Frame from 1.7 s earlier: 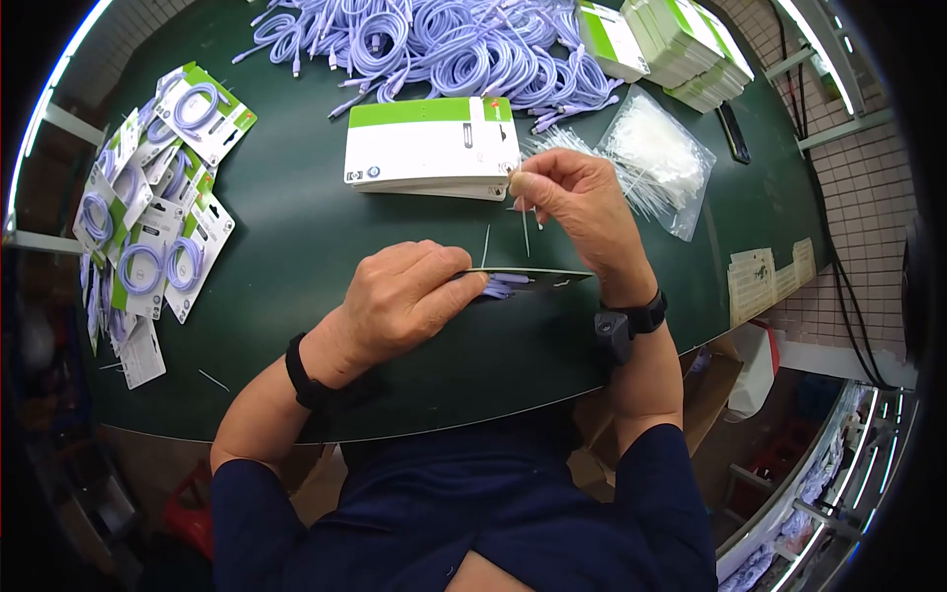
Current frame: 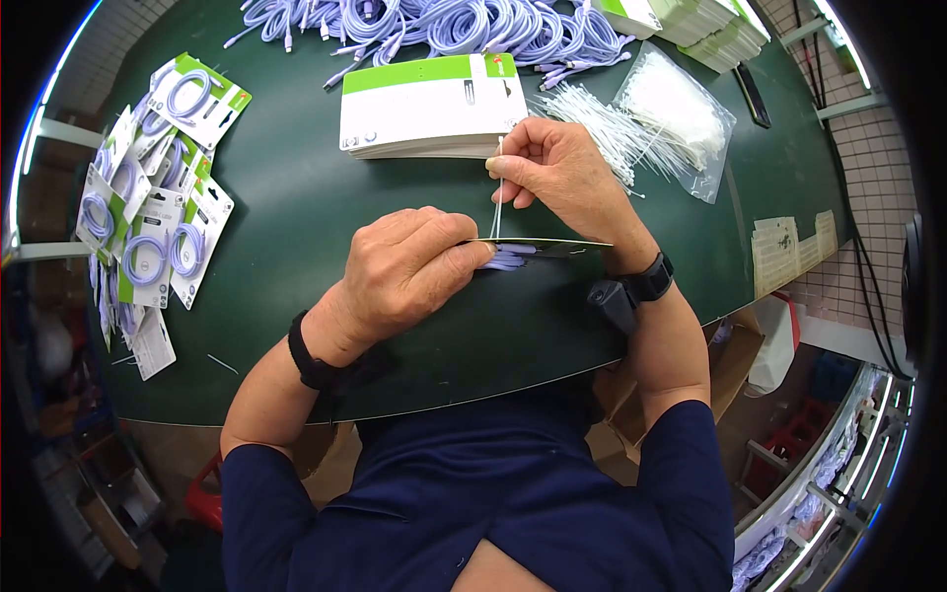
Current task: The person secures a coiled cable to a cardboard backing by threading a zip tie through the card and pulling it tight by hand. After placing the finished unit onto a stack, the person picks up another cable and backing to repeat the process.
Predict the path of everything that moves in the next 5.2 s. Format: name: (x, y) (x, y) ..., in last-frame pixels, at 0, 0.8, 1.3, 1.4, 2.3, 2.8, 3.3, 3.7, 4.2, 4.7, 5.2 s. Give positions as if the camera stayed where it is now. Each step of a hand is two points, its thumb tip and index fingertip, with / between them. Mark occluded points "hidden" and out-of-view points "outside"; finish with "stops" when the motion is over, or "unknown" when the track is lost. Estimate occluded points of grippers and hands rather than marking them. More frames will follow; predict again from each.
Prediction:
green and white backing card: hidden (519, 244) (516, 247) (517, 252) (485, 248) (477, 250) (477, 262) stops
coiled lavender cable: hidden (502, 260) (500, 263) (496, 265) (472, 251) (468, 248) (471, 257) (476, 261) (476, 262) (477, 263) (471, 258)
white zip tie: (500, 188) (504, 286) (508, 281) (507, 275) (455, 171) (459, 187) (467, 184) (460, 190) (465, 189) (467, 189) (465, 172)
right hand: (492, 163)/(498, 167) (500, 215)/(487, 210) (488, 226)/(475, 220) (486, 228)/(473, 223) (487, 229)/(467, 176) (486, 220)/(450, 183) (464, 197)/(464, 185) (457, 186)/(465, 178) (456, 172)/(464, 167) (458, 172)/(468, 165) (456, 174)/(451, 152)

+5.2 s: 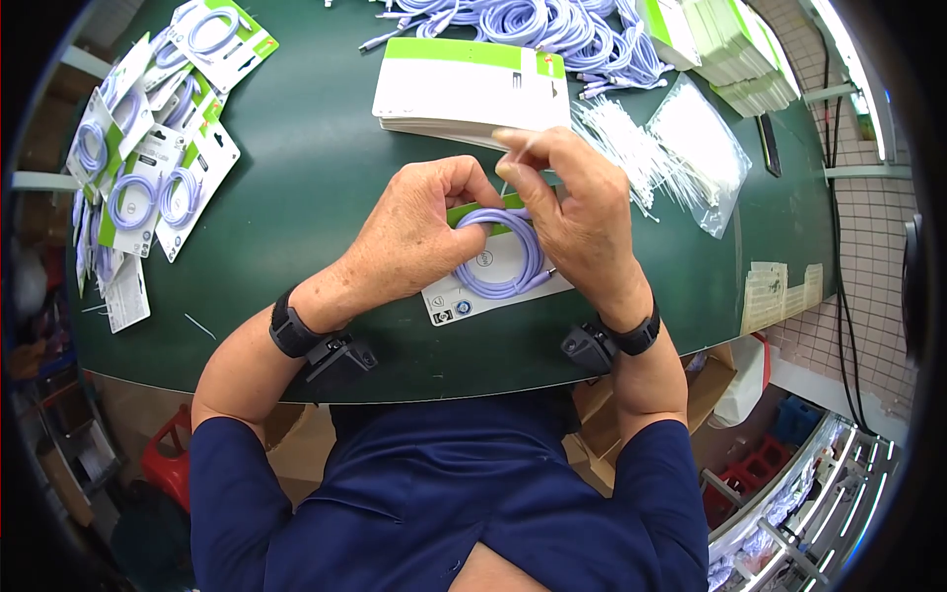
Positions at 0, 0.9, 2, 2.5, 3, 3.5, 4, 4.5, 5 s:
green and white backing card: (506, 256) (505, 239) (495, 220) (494, 223) (494, 226) (491, 226) (489, 227) (495, 219) (500, 227)
coiled lavender cable: (497, 253) (489, 240) (480, 222) (480, 225) (481, 228) (479, 228) (473, 231) (471, 229) (473, 236)
white zip tie: (513, 164) (504, 203) (504, 183) (503, 185) (504, 185) (500, 185) (490, 191) (485, 186) (480, 194)
left hand: (479, 229)/(489, 214) (471, 211)/(496, 178) (456, 198)/(486, 172) unknown
right hand: (503, 164)/(504, 141) (524, 244)/(500, 223) (502, 212)/(514, 207) (502, 209)/(509, 210) (504, 211)/(504, 207) (495, 211)/(502, 207) (491, 213)/(480, 210) (492, 212)/(473, 195) (503, 230)/(476, 213)

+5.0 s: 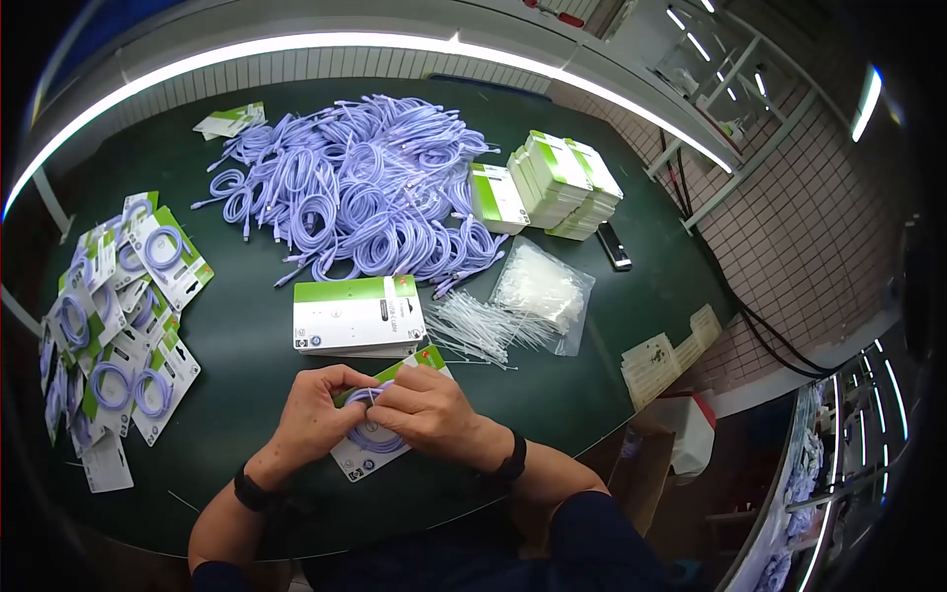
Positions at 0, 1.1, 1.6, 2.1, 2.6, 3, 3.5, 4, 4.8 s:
green and white backing card: (389, 413) (410, 430) (404, 431) (407, 431) (402, 425) (396, 430) (404, 389) (378, 352) (371, 354)
coiled lavender cable: (374, 422) (386, 441) (383, 439) (383, 435) (392, 432) (390, 436) (385, 414) (374, 380) (371, 378)
white zip tie: (370, 397) (381, 417) (382, 418) (393, 397) (390, 403) (386, 405) (388, 397) (376, 356) (372, 354)
left hand: (366, 405)/(377, 387) (361, 430)/(386, 409) (363, 426)/(387, 407) (364, 428)/(398, 406) (380, 440)/(396, 420) (389, 444)/(395, 422) (368, 409)/(365, 385) (356, 371)/(360, 359) (356, 371)/(356, 356)
right hand: (390, 414)/(369, 409) (404, 432)/(378, 392) (407, 435)/(394, 409) (404, 393)/(401, 388) (398, 392)/(396, 391) (396, 396)/(394, 394) (418, 335)/(409, 335) (394, 378)/(382, 353) (387, 342)/(373, 334)

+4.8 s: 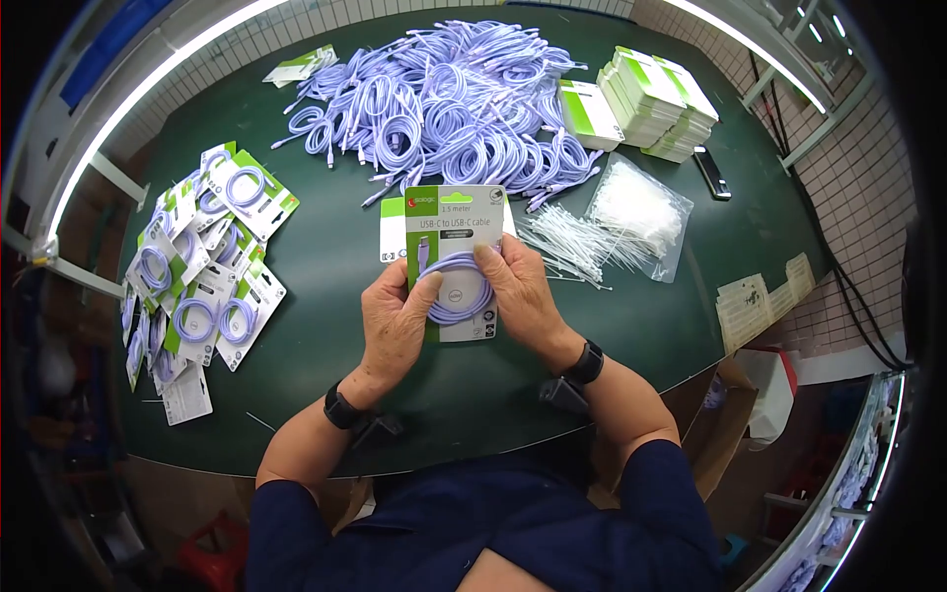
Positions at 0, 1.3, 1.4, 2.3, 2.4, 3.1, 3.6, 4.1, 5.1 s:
right hand: (473, 250)/(460, 243) (481, 269)/(490, 236) (484, 264)/(497, 228) (490, 259)/(496, 218) (490, 257)/(496, 217) (482, 269)/(476, 245) (473, 275)/(482, 237) (464, 275)/(475, 254) (461, 274)/(458, 241)

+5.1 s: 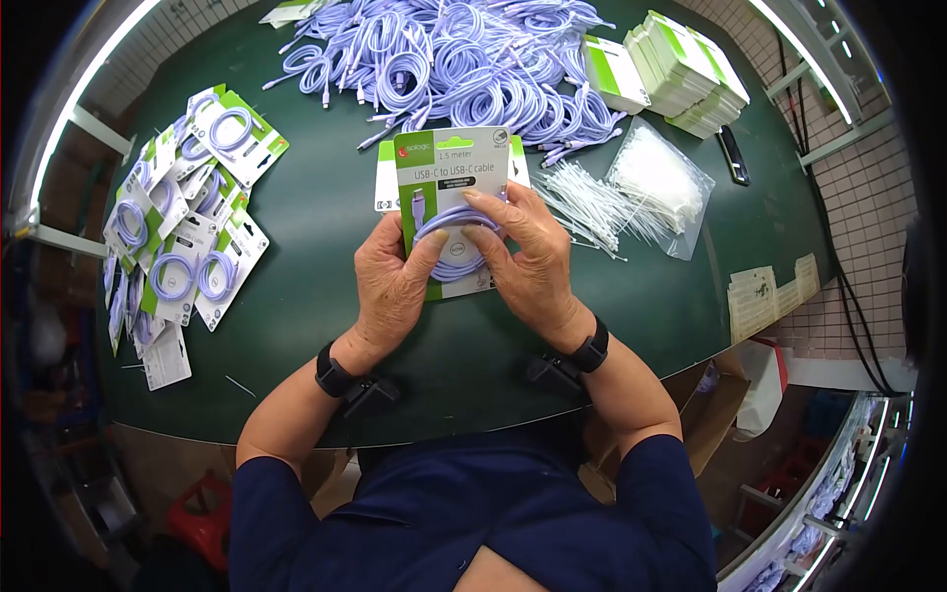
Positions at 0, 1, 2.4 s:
green and white backing card: (451, 212) (467, 218) (526, 196)
coiled lavender cable: (456, 243) (467, 250) (523, 219)
white zip tie: (454, 216) (469, 220) (527, 185)
left hand: (439, 232)/(435, 219) (454, 239)/(446, 212) (498, 248)/(472, 199)
right hand: (469, 230)/(469, 191) (471, 236)/(466, 195) (537, 198)/(552, 160)

